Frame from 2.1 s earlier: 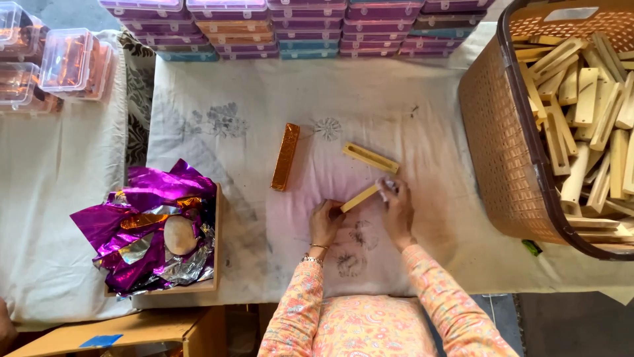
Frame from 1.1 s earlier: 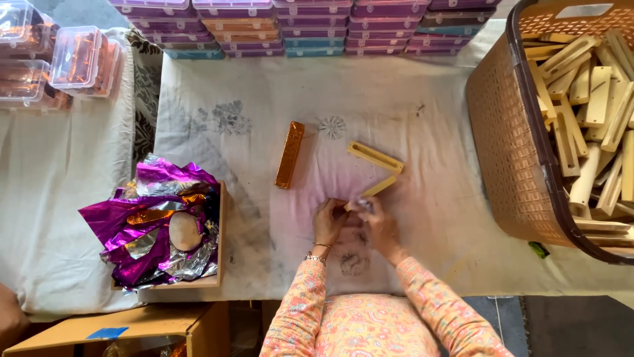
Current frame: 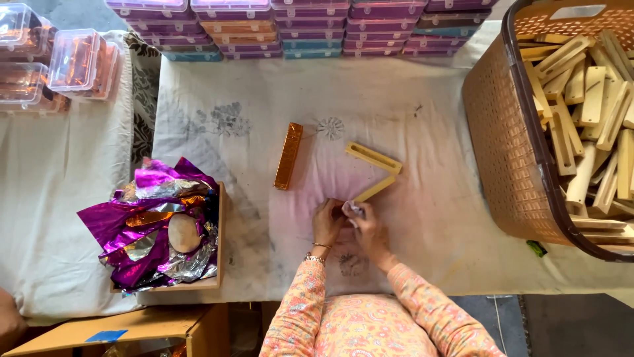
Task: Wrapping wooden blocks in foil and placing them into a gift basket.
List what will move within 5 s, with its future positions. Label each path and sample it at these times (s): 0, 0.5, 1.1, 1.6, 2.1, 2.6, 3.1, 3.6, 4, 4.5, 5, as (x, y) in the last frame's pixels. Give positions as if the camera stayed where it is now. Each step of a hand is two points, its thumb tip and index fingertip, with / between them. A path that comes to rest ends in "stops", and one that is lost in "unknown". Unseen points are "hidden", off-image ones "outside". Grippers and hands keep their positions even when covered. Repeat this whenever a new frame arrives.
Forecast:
small pink-white cloth wad: (352, 210) (375, 196) (380, 189) (390, 185) (378, 193) (355, 207) (406, 193) (396, 187) (391, 187) (377, 198) (359, 207)
right hand: (357, 219)/(347, 204) (374, 208)/(365, 190) (379, 202)/(371, 185) (386, 196)/(377, 182) (375, 205)/(365, 191) (360, 215)/(349, 204) (403, 200)/(400, 185) (395, 200)/(397, 184) (390, 200)/(381, 189) (382, 208)/(369, 200) (369, 218)/(357, 206)

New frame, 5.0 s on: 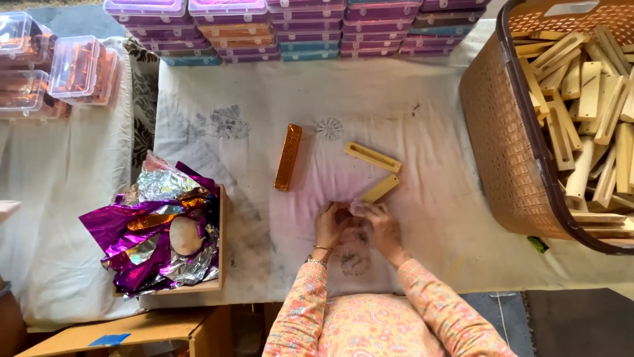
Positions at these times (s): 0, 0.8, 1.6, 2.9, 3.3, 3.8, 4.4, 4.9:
small pink-white cloth wad: (359, 207) (375, 193) (386, 186) (392, 181) (372, 199) (359, 210) stops
right hand: (369, 218)/(357, 207) (380, 207)/(370, 196) (388, 197)/(381, 186) (394, 195)/(387, 182) (377, 214)/(367, 200) (367, 223)/(357, 208) stops

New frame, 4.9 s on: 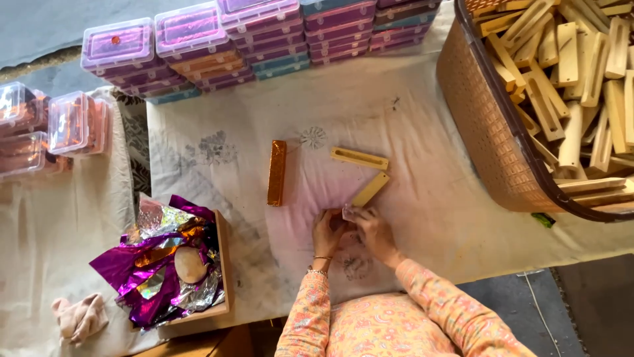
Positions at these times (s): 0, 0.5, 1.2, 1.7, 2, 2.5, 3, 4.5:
small pink-white cloth wad: (350, 212) (370, 192) (349, 211) (361, 195) (363, 198) (345, 214) (355, 200) (346, 211)
right hand: (363, 223)/(350, 211) (377, 204)/(365, 192) (364, 222)/(348, 209) (374, 207)/(359, 196) (368, 213)/(358, 203) (359, 223)/(346, 214) (367, 211)/(353, 200) (357, 227)/(347, 210)

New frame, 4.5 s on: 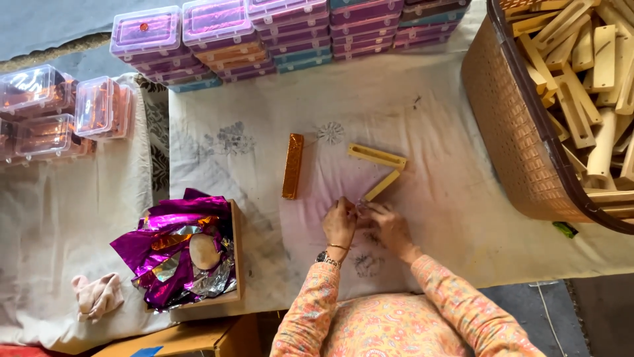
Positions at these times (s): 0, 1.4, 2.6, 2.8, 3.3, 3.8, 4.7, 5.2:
small pink-white cloth wad: (362, 207) (392, 183) (388, 188) (386, 185) (391, 182) (400, 184) (374, 202) (417, 178)
left hand: (353, 210)/(350, 206) (361, 219)/(362, 205) stops
right hand: (372, 224)/(362, 206) (400, 193)/(393, 183) (383, 210)/(376, 199) (388, 198)/(382, 189) (392, 199)/(380, 186) (394, 201)/(390, 192) (373, 218)/(366, 211) (417, 187)/(413, 177)

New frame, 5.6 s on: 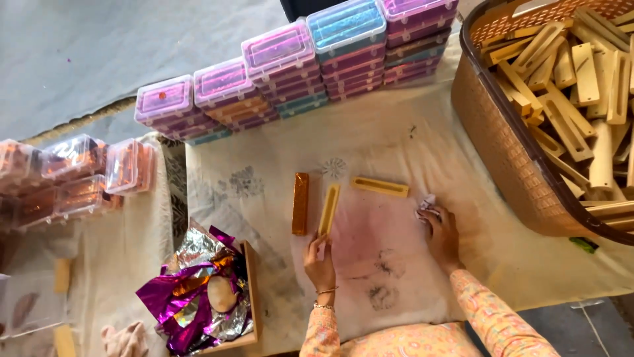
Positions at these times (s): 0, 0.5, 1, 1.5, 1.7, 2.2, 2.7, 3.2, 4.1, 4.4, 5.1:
slotted wooden block: (380, 186) (380, 186) (381, 208) (380, 219) stops
small pink-white cloth wad: (427, 205) (427, 204) (428, 207) (425, 204) (416, 200) (380, 227) (372, 239) (369, 245) (393, 210) (372, 245) (376, 239)
left hand: (330, 243)/(324, 235) (362, 208)/(359, 188) (367, 231)/(363, 216) (366, 246)/(359, 231) (368, 248)/(360, 234) stops
right hand: (427, 222)/(421, 211) (426, 221)/(422, 210) (427, 222)/(422, 210) (429, 217)/(422, 203) (416, 205)/(418, 194) (386, 237)/(376, 228) (376, 239)/(374, 232) (368, 244)/(367, 235) (392, 217)/(388, 210) (376, 249)/(369, 235) (377, 244)/(371, 234)

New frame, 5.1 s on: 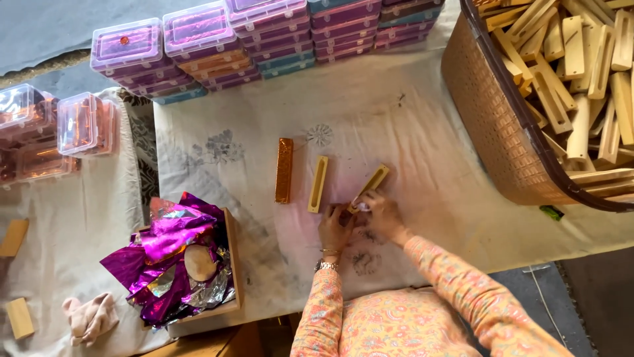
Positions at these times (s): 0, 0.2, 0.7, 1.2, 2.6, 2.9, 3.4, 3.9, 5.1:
small pink-white cloth wad: (363, 205) (379, 181) (376, 192) (357, 198) (374, 178) (351, 212) (368, 193) (381, 177) (379, 183)
left hand: (355, 217)/(348, 205) (355, 217)/(349, 205) (355, 218)/(349, 205) (355, 217)/(347, 208) (355, 217)/(347, 207) (349, 215)/(346, 208) (355, 217)/(347, 208) (354, 218)/(346, 208) (357, 213)/(359, 212)
right hand: (364, 210)/(358, 201) (380, 186)/(374, 180) (375, 200)/(367, 192) (368, 206)/(356, 194) (381, 188)/(373, 181) (349, 211)/(354, 205) (369, 196)/(368, 192) (379, 180)/(377, 172) (387, 201)/(367, 190)

